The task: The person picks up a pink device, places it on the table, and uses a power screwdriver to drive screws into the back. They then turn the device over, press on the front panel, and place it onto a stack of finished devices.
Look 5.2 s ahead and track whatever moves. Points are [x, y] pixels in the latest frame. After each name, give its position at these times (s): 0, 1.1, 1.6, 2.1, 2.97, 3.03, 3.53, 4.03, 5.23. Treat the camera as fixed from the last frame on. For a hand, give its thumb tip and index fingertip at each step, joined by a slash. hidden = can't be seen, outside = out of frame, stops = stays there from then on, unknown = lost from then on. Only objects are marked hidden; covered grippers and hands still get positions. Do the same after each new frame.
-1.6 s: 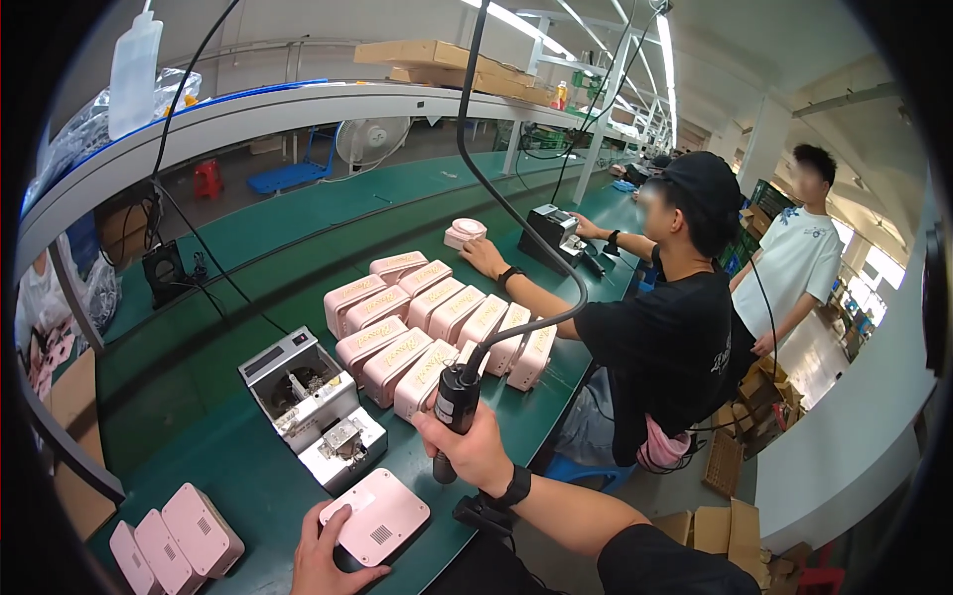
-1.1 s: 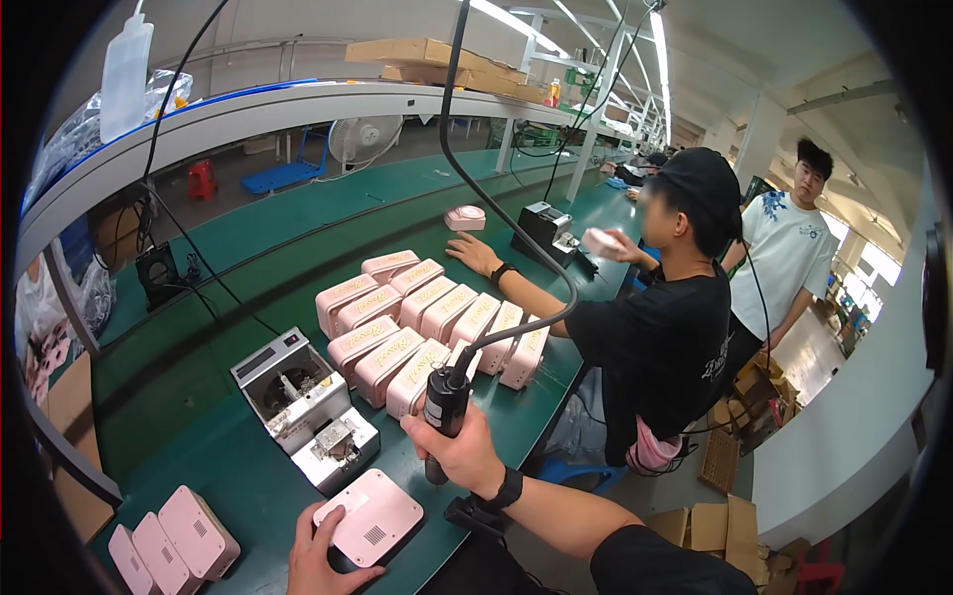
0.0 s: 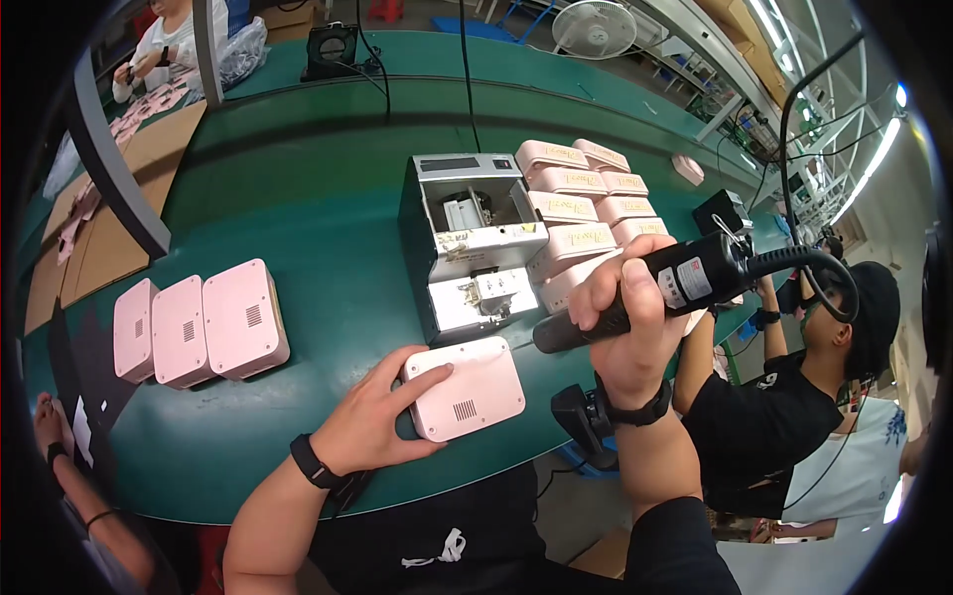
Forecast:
black power screwdriver: [648, 293] [623, 284] [621, 272] [579, 273] [636, 248] [615, 239] [593, 286] [588, 291] [611, 405]
pink rectangular device: [463, 389] [464, 393] [464, 388] [463, 391] [498, 390] [500, 390] [505, 387] [504, 384] [495, 382]
right hand: [633, 265]/[629, 251] [607, 261]/[610, 241] [598, 242]/[595, 218] [549, 257]/[552, 235] [616, 215]/[616, 199] [607, 210]/[607, 194] [561, 271]/[565, 245] [556, 278]/[560, 250] [611, 420]/[610, 354]

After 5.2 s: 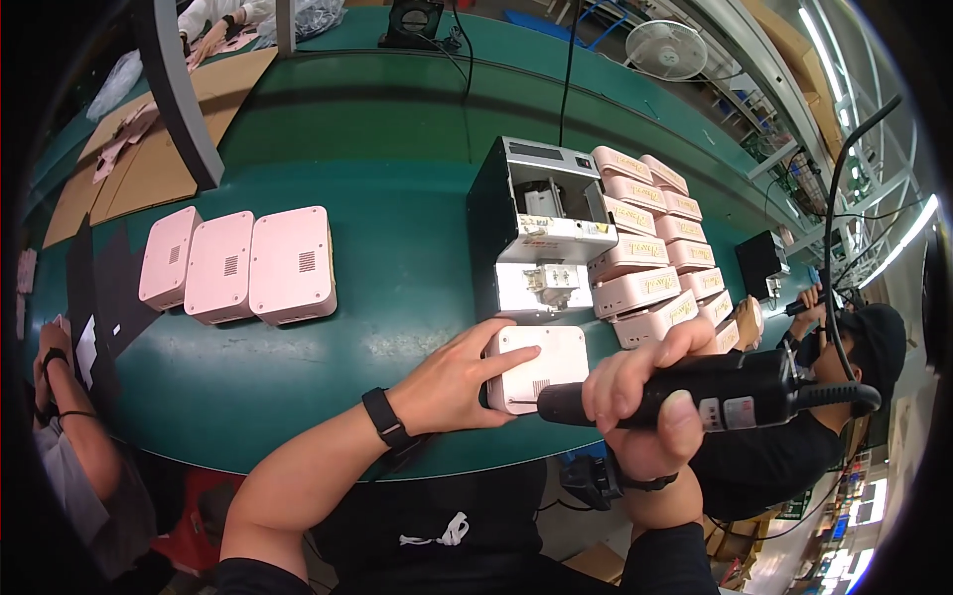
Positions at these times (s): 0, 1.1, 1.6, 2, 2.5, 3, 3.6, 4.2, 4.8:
black power screwdriver: [673, 394] [698, 261] [714, 366] [692, 388] [685, 403] [724, 305] [720, 327] [706, 372] [707, 377]
right hand: [678, 406]/[675, 349] [699, 220]/[693, 214] [733, 346]/[717, 322] [700, 380]/[691, 348] [691, 401]/[686, 364] [740, 281]/[725, 264] [736, 301]/[721, 283] [720, 355]/[710, 338] [716, 369]/[707, 346]

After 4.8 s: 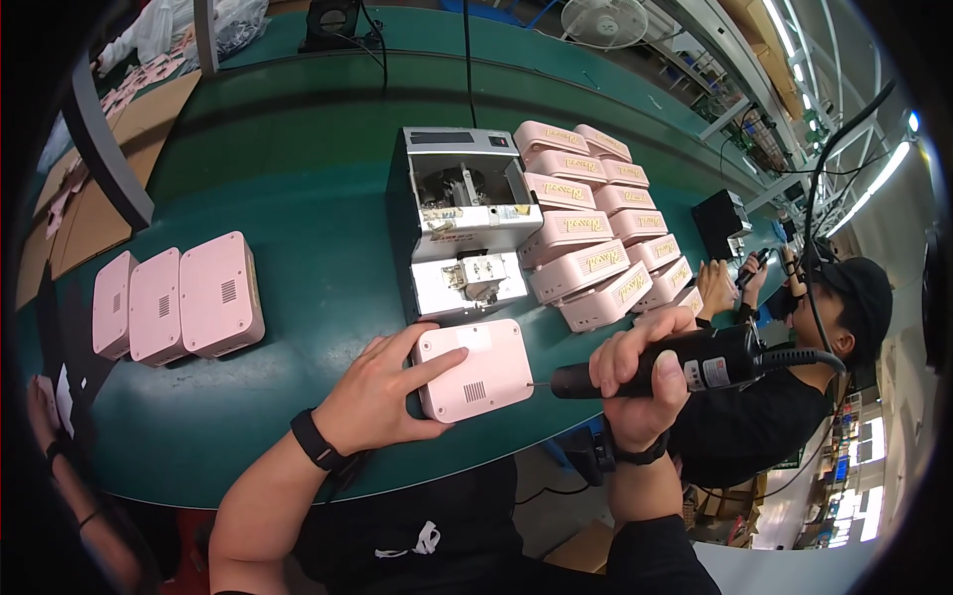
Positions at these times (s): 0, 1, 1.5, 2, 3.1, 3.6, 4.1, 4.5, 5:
black power screwdriver: [660, 366] [681, 339] [700, 396] [655, 434] [651, 438] [693, 442] [636, 409] [629, 399] [619, 399]
pink rectangular device: [474, 369] [474, 369] [443, 383] [442, 375] [430, 434] [427, 391] [424, 404] [416, 390] [418, 391]
left hand: [440, 425]/[467, 354] [438, 423]/[460, 355] [409, 401]/[410, 354] [420, 421]/[409, 351] [394, 420]/[388, 404] [390, 434]/[414, 415] [459, 456]/[453, 380] [466, 428]/[469, 370] [466, 427]/[467, 373]
right hand: [669, 357]/[657, 329] [702, 316]/[685, 294] [714, 377]/[705, 358] [649, 421]/[656, 399] [669, 418]/[661, 403] [729, 433]/[712, 390] [638, 401]/[629, 357] [624, 390]/[623, 350] [600, 400]/[601, 356]

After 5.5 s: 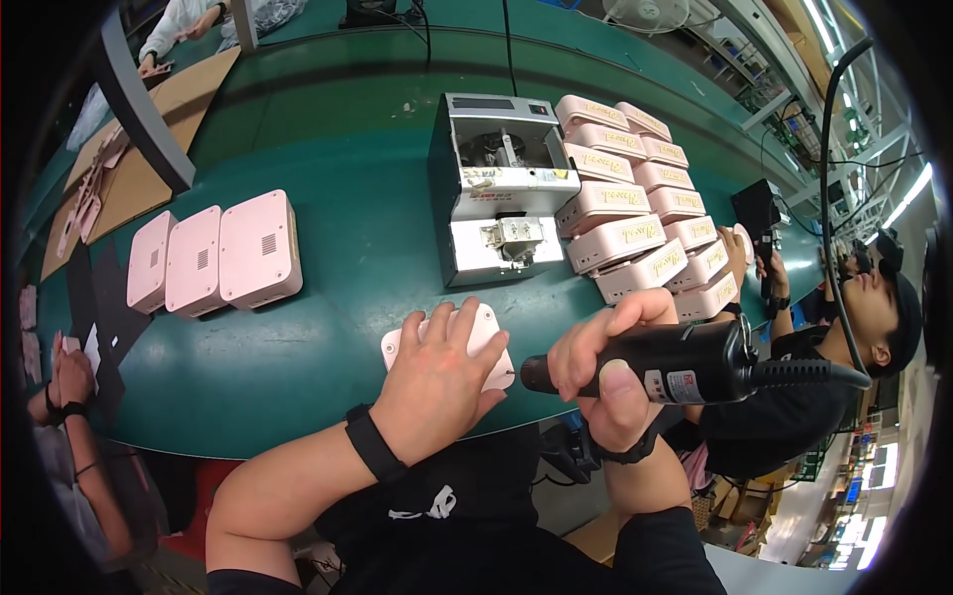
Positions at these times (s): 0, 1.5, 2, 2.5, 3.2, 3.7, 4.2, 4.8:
black power screwdriver: [643, 366] [700, 413] [704, 449] [680, 469] [675, 470] [644, 435] [691, 375] [672, 172]
pink rectangular device: [448, 351] [448, 375] [506, 367] [646, 349] [693, 326] [672, 314] stops
pink rectangular device: [259, 248] [259, 248] [259, 248] [259, 248] [259, 248] [268, 245] [447, 369] [467, 338]
left hand: [494, 396]/[503, 338] [412, 410]/[417, 350] [469, 390]/[473, 336] [602, 373]/[640, 335] [626, 349]/[651, 295] [319, 273]/[287, 225] [445, 418]/[466, 370] [441, 410]/[454, 319]
right hand: [593, 372]/[623, 322] [717, 402]/[708, 372] [691, 448]/[701, 420] [661, 464]/[677, 444] [677, 461]/[681, 438] [646, 429]/[650, 398] [678, 363]/[695, 331] [651, 125]/[646, 134]

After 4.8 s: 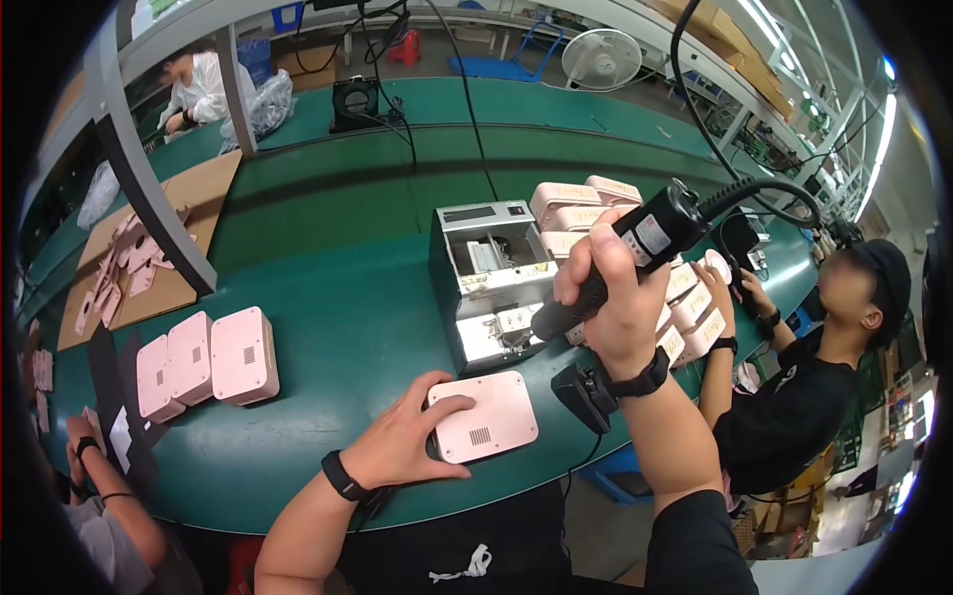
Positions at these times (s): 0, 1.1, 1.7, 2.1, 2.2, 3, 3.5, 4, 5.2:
black power screwdriver: [622, 260] [613, 360] [588, 366] [582, 366] [586, 372] [621, 324] [614, 323] [638, 273] [566, 310]
left hand: [468, 479]/[470, 402] [465, 437]/[466, 411] [459, 427]/[462, 418] [463, 432]/[463, 423] [466, 434]/[468, 422] [460, 420]/[439, 396] [461, 421]/[444, 400] stops
right hand: [600, 228]/[599, 233] [671, 325]/[614, 307] [648, 350]/[590, 320] [629, 347]/[578, 319] [628, 357]/[580, 325] [615, 302]/[609, 287] [596, 305]/[597, 294] [625, 240]/[616, 236] [543, 296]/[543, 286]

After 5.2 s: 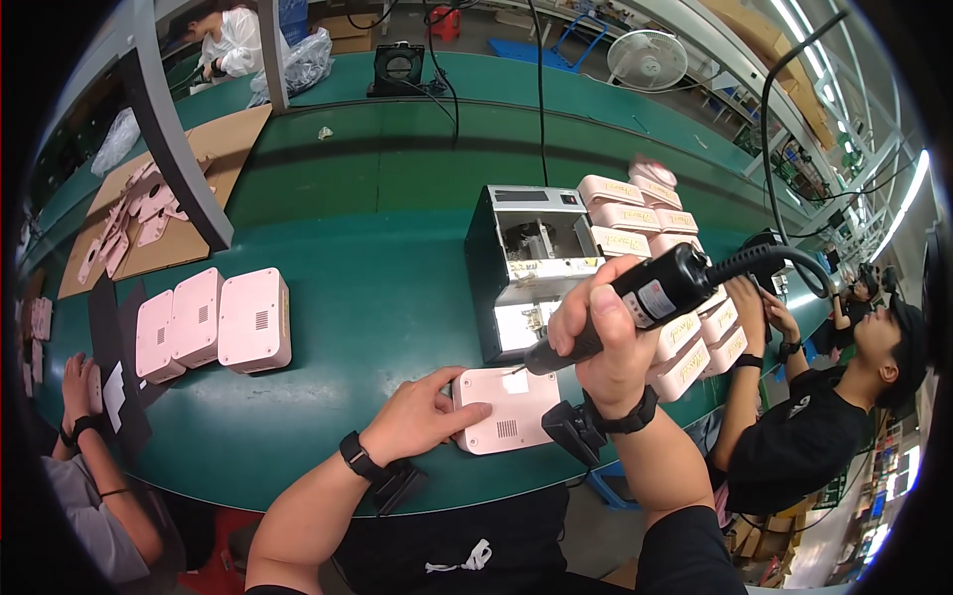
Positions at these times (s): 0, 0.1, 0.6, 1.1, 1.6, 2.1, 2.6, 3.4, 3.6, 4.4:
black power screwdriver: [622, 309] [628, 305] [663, 271] [649, 307] [631, 323] [675, 272] [708, 382] [685, 416] [684, 413] [699, 312]
pink rectangular device: [506, 409] [507, 408] [550, 400] [551, 400] [548, 403] [545, 400] stops
left hand: [488, 410]/[467, 380] [490, 410]/[469, 381] [536, 399]/[508, 375] [538, 401]/[511, 372] [538, 403]/[511, 369] [529, 401]/[500, 378] [525, 397]/[496, 374] [526, 394]/[497, 379] [527, 393]/[497, 379] [522, 399]/[494, 381]
right hand: [602, 291]/[600, 281] [613, 284]/[609, 273] [656, 241]/[649, 234] [632, 283]/[625, 270] [597, 310]/[601, 294] [673, 236]/[664, 232] [720, 361]/[697, 339] [681, 416]/[672, 383] [678, 418]/[669, 386] [698, 281]/[685, 272]

